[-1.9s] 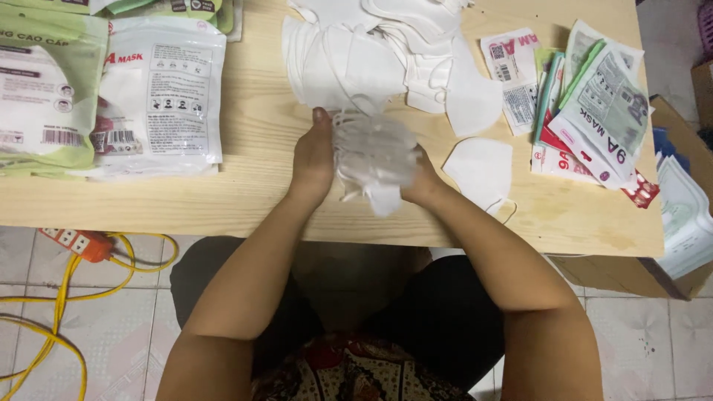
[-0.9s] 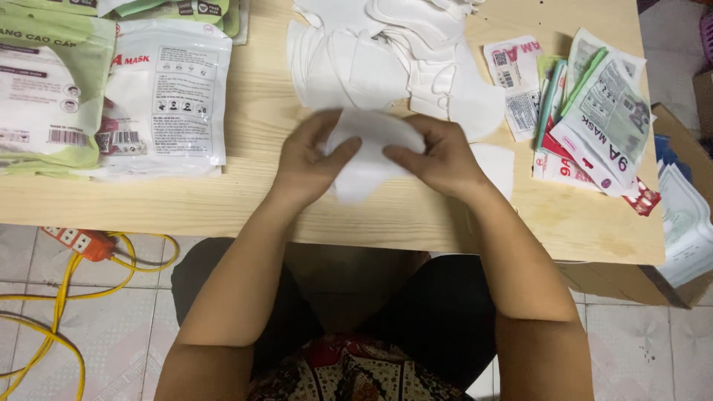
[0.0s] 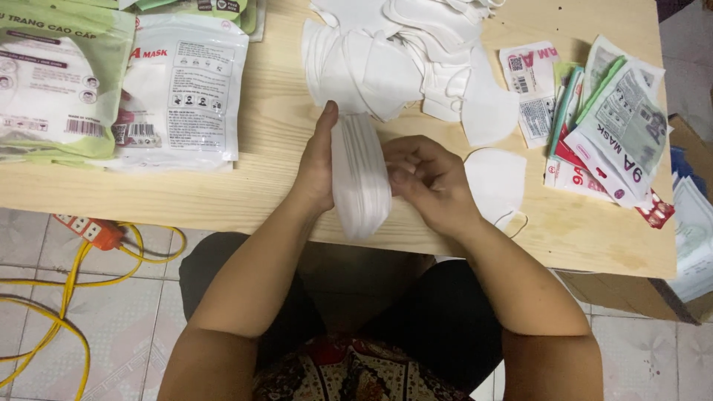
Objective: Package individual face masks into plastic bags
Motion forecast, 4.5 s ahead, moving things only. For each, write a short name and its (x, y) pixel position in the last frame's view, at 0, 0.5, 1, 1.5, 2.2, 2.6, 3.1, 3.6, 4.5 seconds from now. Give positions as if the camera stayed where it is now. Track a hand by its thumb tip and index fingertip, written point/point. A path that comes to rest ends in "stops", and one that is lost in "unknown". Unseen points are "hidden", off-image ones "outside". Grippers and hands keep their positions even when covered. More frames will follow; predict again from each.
left hand: (336, 110)/(363, 119) (339, 107)/(370, 117) (347, 102)/(375, 113) (346, 107)/(372, 119) (340, 104)/(367, 119) (346, 101)/(375, 114) (350, 107)/(374, 118) (355, 102)/(376, 115) (348, 108)/(366, 127)
right hand: (394, 171)/(383, 145) (399, 172)/(380, 165) (389, 176)/(388, 130) (378, 186)/(375, 159) (364, 224)/(362, 166) (381, 189)/(373, 143) (381, 187)/(373, 160) (379, 182)/(376, 144) (380, 183)/(377, 153)

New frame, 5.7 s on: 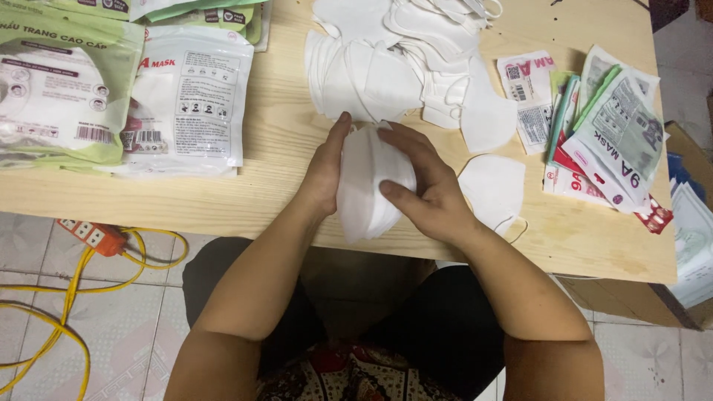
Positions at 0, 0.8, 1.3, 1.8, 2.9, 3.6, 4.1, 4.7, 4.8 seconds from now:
stack of white folded masks: (371, 180) (372, 181) (377, 143) (377, 134) (306, 90) (301, 84) (294, 83) (373, 123) (400, 141)
white 9A MASK plastic bag: (615, 141) (615, 141) (615, 141) (615, 141) (615, 141) (619, 124) (558, 93) (387, 92) (372, 101)
white folded face mask: (494, 190) (494, 190) (494, 190) (494, 190) (487, 196) (492, 140) stops
left hand: (351, 110)/(375, 134) (348, 116)/(362, 136) (339, 110)/(292, 90) (380, 164)/(377, 146) (333, 114)/(318, 98) (330, 118)/(329, 102) (331, 104)/(321, 96) (384, 158)/(379, 149) (408, 168)/(397, 165)
right hand: (382, 185)/(383, 138) (383, 183)/(382, 140) (416, 154)/(423, 111) (400, 176)/(412, 118) (477, 175)/(479, 162) (592, 170)/(593, 154) (590, 125)/(582, 132) (415, 164)/(412, 133) (418, 146)/(422, 130)

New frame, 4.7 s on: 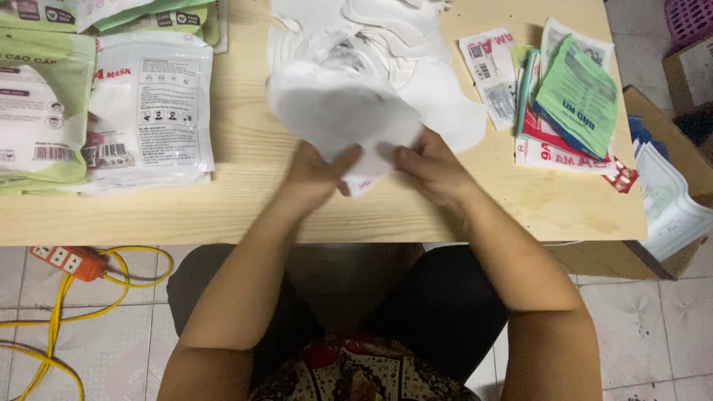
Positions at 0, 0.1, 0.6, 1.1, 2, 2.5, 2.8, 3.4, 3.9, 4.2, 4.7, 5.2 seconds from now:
stack of white folded masks: (343, 117) (373, 133) (427, 141) (405, 158) (393, 153) hidden hidden hidden hidden hidden hidden hidden
white 9A MASK plastic bag: (348, 84) (334, 94) (329, 98) (321, 112) (341, 131) (362, 148) (358, 163) (362, 171) (373, 167) (396, 136) (387, 105) (177, 141)
left hand: (359, 151)/(353, 143) (383, 159)/(373, 157) (365, 165)/(361, 152) (355, 150)/(353, 146) (371, 163)/(365, 168) (403, 195)/(402, 190) (414, 201)/(406, 195) (320, 128)/(322, 127) (322, 122)/(307, 99) (353, 154)/(341, 122) (348, 153)/(328, 110) (361, 237)/(358, 224)
right hand: (390, 154)/(383, 123) (390, 135)/(393, 119) (450, 137)/(453, 115) (425, 156)/(425, 136) (402, 165)/(401, 149) (396, 174)/(393, 170) (390, 192)/(387, 188) (427, 129)/(465, 79) (402, 134)/(407, 117) (435, 108)/(437, 96) (410, 130)/(418, 106) (208, 136)/(212, 117)

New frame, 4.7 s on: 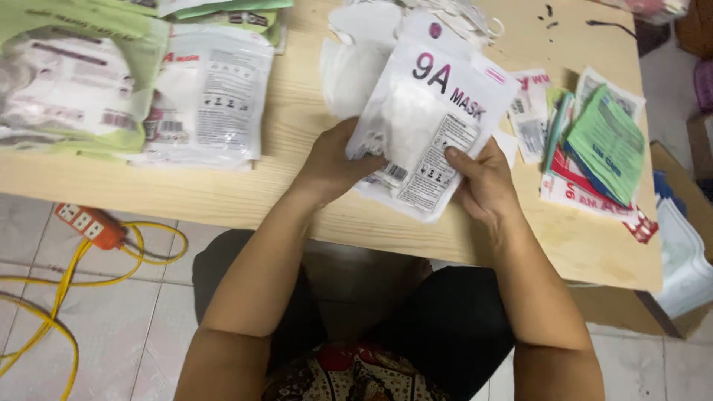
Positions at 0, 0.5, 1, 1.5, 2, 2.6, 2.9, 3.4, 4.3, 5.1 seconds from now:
white 9A MASK plastic bag: (429, 120) (236, 128) (172, 108) (185, 92) stops
white folded face mask: (468, 142) (468, 142) (468, 142) (468, 142) (445, 127) (446, 148) (398, 179) (379, 174) (376, 180) hidden
white folded face mask: hidden hidden hidden hidden hidden (519, 101) (519, 101) (489, 143) (433, 170) (426, 171)
left hand: (385, 160)/(370, 118) (407, 234)/(410, 220) (366, 203)/(364, 191) (342, 128)/(329, 97) (369, 102)/(364, 88) (378, 142)/(378, 118) (391, 150)/(399, 130) (365, 144)/(373, 149) (385, 155)/(397, 153) (398, 164)/(408, 167)
right hand: (445, 146)/(455, 125) (260, 128)/(264, 111) (195, 93)/(213, 96) (453, 98)/(454, 93) (466, 124)/(500, 88) (452, 136)/(450, 125) (415, 173)/(412, 160) (495, 145)/(525, 135) (415, 177)/(413, 168) (405, 174)/(407, 165)

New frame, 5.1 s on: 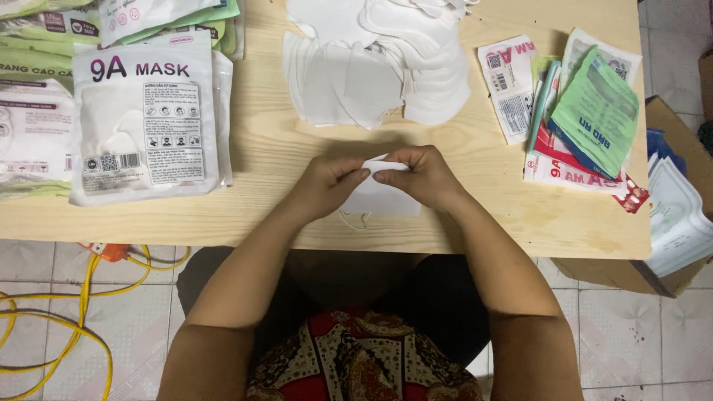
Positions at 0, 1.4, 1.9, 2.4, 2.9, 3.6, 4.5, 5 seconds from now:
white folded face mask: (381, 189) (333, 195) (334, 178) (331, 162) (325, 174) hidden hidden hidden
small bunch of white masks: hidden outside (416, 154) (401, 177) stops
white folded face mask: hidden hidden hidden (423, 149) (387, 176) (349, 169) (335, 157) hidden
white folded face mask: hidden hidden hidden hidden hidden hidden (412, 147) (367, 183)
left hand: (364, 170)/(375, 171) (345, 174)/(345, 187) (324, 152)/(332, 150) (319, 138)/(328, 137) (338, 145)/(346, 144) (337, 146)/(344, 143) (317, 135)/(325, 133) (341, 151)/(349, 150)
right hand: (373, 178)/(375, 169) outside (425, 139)/(425, 114) (451, 117)/(449, 108) (403, 145)/(400, 129) (397, 137)/(399, 124) (436, 121)/(437, 113) (380, 151)/(379, 143)

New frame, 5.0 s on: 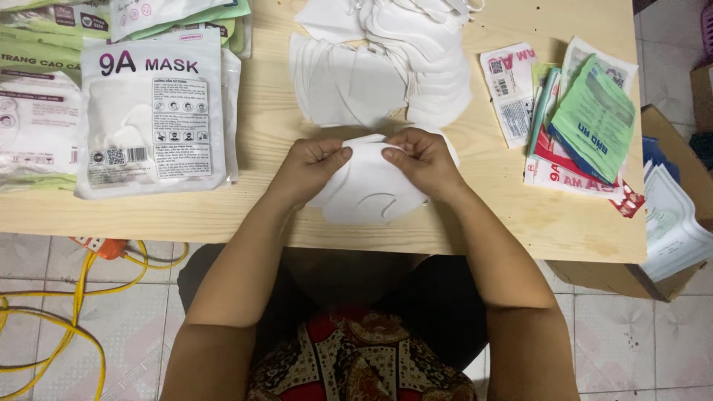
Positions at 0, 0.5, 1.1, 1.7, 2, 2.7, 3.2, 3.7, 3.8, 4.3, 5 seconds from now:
small bunch of white masks: (443, 154) (443, 154) (443, 154) (443, 154) (443, 154) (413, 165) (412, 169) (397, 209) (376, 200) (368, 183) (356, 177)
white folded face mask: (373, 184) (349, 167) (344, 162) hidden hidden hidden hidden hidden hidden hidden hidden
white folded face mask: hidden hidden (415, 151) (377, 179) (368, 179) (346, 164) (347, 163) (356, 172) hidden hidden hidden
left hand: (349, 151)/(356, 151) (340, 143)/(346, 138) (327, 135)/(336, 130) (347, 150)/(353, 144) (352, 151)/(359, 146) (335, 137)/(340, 129) (335, 137)/(340, 131) (351, 147)/(359, 137) (349, 154)/(356, 147) (354, 152)/(362, 149) (348, 151)/(357, 145)
right hand: (386, 153)/(386, 144) (403, 140)/(409, 126) (438, 126)/(438, 118) (390, 147)/(395, 145) (381, 147)/(385, 147) (422, 147)/(429, 128) (426, 139)/(427, 131) (398, 169)/(395, 160) (386, 162)/(384, 155) (379, 154)/(377, 145) (426, 81)/(427, 75)

